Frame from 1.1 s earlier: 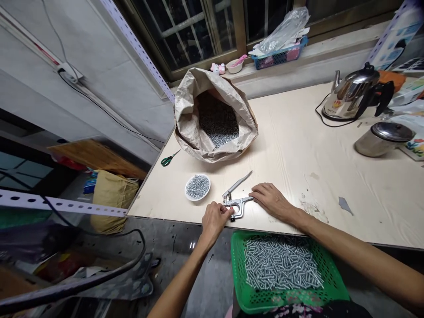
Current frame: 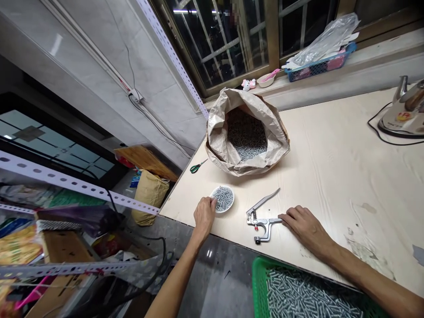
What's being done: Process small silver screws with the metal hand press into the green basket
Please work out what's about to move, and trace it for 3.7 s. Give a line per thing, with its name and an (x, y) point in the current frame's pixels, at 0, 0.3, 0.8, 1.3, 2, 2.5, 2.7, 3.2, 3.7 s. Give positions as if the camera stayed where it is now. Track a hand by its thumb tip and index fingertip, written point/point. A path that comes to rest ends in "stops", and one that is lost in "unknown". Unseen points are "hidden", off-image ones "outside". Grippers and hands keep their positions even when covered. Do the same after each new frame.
small silver screw: hidden hidden hidden (218, 205) (238, 215) (254, 224) (255, 226) (256, 228) (257, 234)
left hand: (215, 200)/(214, 203) (216, 201)/(215, 204) (218, 204)/(219, 205) (219, 204)/(220, 204) (246, 225)/(249, 225) (257, 223)/(254, 226) (259, 226)/(254, 228) (258, 227)/(255, 230) (261, 236)/(255, 240)
right hand: (287, 220)/(281, 218) (286, 220)/(281, 218) (286, 220)/(280, 218) (285, 219)/(281, 218) (284, 217)/(286, 220) (288, 218)/(286, 221) (289, 220)/(283, 221) (289, 220)/(284, 221) (285, 219)/(288, 224)

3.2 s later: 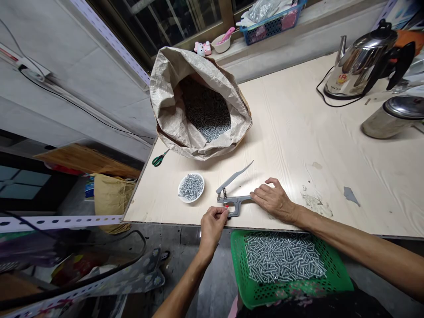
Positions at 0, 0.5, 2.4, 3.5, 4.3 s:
metal hand press: (233, 197) (233, 200) (235, 201) (244, 192) (236, 203)
left hand: (229, 209)/(228, 211) (233, 216)/(229, 221) (236, 214)/(228, 225) (251, 200)/(249, 190) (230, 208)/(226, 210)
right hand: (256, 194)/(252, 197) (253, 194)/(256, 198) (256, 206)/(245, 179) (256, 198)/(253, 187) (252, 210)/(253, 205)

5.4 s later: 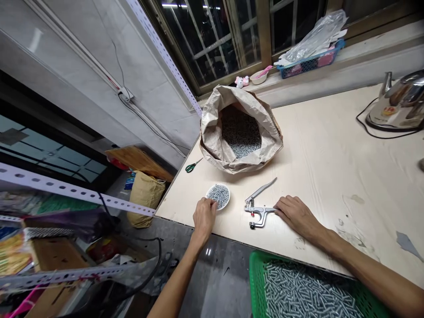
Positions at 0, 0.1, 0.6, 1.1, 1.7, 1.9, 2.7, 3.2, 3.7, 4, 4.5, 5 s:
metal hand press: (259, 208) (258, 207) (258, 206) (264, 205) (267, 208) (267, 209) (268, 214) (271, 213) (278, 207) (273, 207) (269, 215) (267, 213)
small silver screw: hidden hidden hidden (247, 218) (251, 217) (251, 219) (254, 230) hidden hidden hidden hidden hidden
left hand: (216, 203)/(218, 205) (216, 203)/(216, 205) (219, 202)/(221, 203) (249, 216)/(247, 218) (252, 218)/(250, 221) (254, 219)/(251, 224) (261, 230)/(253, 235) (264, 225)/(261, 213) (274, 214)/(273, 212) (275, 221)/(278, 209) (265, 224)/(265, 217) (243, 218)/(243, 222)
right hand: (276, 209)/(277, 211) (276, 209)/(277, 211) (276, 209)/(276, 211) (277, 208)/(279, 213) (280, 211)/(280, 215) (278, 210)/(281, 216) (278, 225)/(266, 195) (279, 224)/(274, 206) (277, 211)/(279, 213) (278, 212)/(277, 199) (278, 191)/(278, 194) (279, 192)/(279, 196)

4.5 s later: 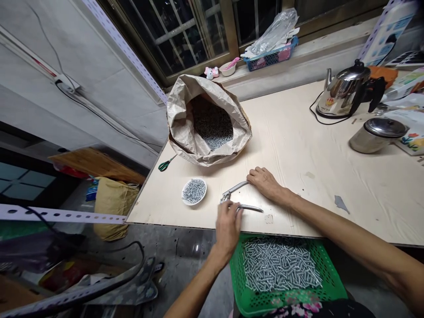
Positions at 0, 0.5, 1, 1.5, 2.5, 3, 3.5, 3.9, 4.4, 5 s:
small silver screw: hidden hidden hidden hidden (227, 196) (203, 196) (222, 208) (224, 210) (224, 211) (225, 218)
left hand: (239, 210)/(239, 204) (220, 209)/(220, 213) (189, 197)/(190, 197) (187, 195)/(190, 195) (228, 194)/(230, 192) (207, 193)/(205, 194) (220, 207)/(220, 209) (224, 209)/(223, 212) (228, 210)/(224, 214) (231, 215)/(225, 220)
right hand: (250, 179)/(251, 182) (251, 179)/(251, 183) (250, 180)/(250, 184) (250, 181)/(249, 183) (229, 197)/(231, 204) (208, 193)/(208, 196) (245, 210)/(247, 207) (250, 204)/(250, 209) (250, 204)/(250, 209) (248, 213)/(241, 188)

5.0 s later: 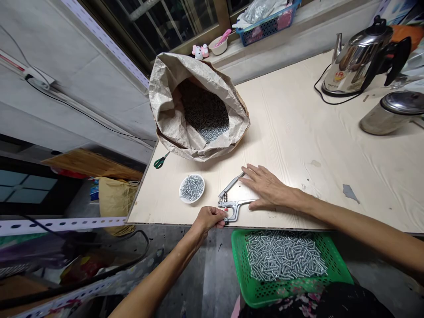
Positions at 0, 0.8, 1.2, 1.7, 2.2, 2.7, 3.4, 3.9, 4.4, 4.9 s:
metal hand press: (233, 200) (234, 200) (242, 193) (234, 192) (232, 193) (233, 195) (229, 192) (232, 193) (231, 189) (231, 189)
left hand: (232, 212)/(226, 217) (234, 210)/(229, 205) (247, 199)/(246, 189) (238, 204)/(236, 193) (257, 217)/(255, 201) (223, 202)/(220, 207) (230, 214)/(231, 211) (179, 199)/(185, 200) (198, 206)/(199, 198) (209, 210)/(212, 210)
right hand: (250, 209)/(241, 182) (250, 204)/(246, 190) (251, 198)/(250, 190) (250, 197)/(247, 178) (250, 171)/(251, 172) (252, 170)/(251, 172) (251, 170)/(251, 174) (249, 171)/(250, 174) (298, 207)/(293, 204) (280, 227)/(274, 225)

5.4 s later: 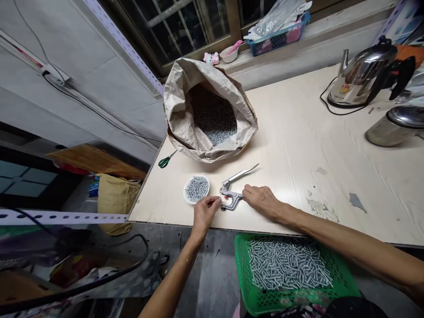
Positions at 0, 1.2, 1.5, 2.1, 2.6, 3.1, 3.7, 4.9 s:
metal hand press: (234, 192) (236, 199) (236, 199) (247, 194) (237, 200) (236, 198) (238, 193) (237, 192)
small silver screw: (219, 200) (229, 212) (229, 213) hidden hidden hidden hidden hidden
left hand: (221, 199)/(221, 200) (235, 211)/(229, 214) (234, 213)/(228, 218) (249, 200)/(248, 191) (231, 198)/(229, 195) (232, 210)/(225, 216) (241, 223)/(242, 224) (212, 205)/(215, 208)
right hand: (247, 194)/(246, 198) (253, 206)/(242, 177) (252, 205)/(245, 183) (254, 199)/(254, 193) (254, 200)/(248, 182) (252, 197)/(254, 198) (254, 192)/(256, 195) (254, 191)/(255, 194)

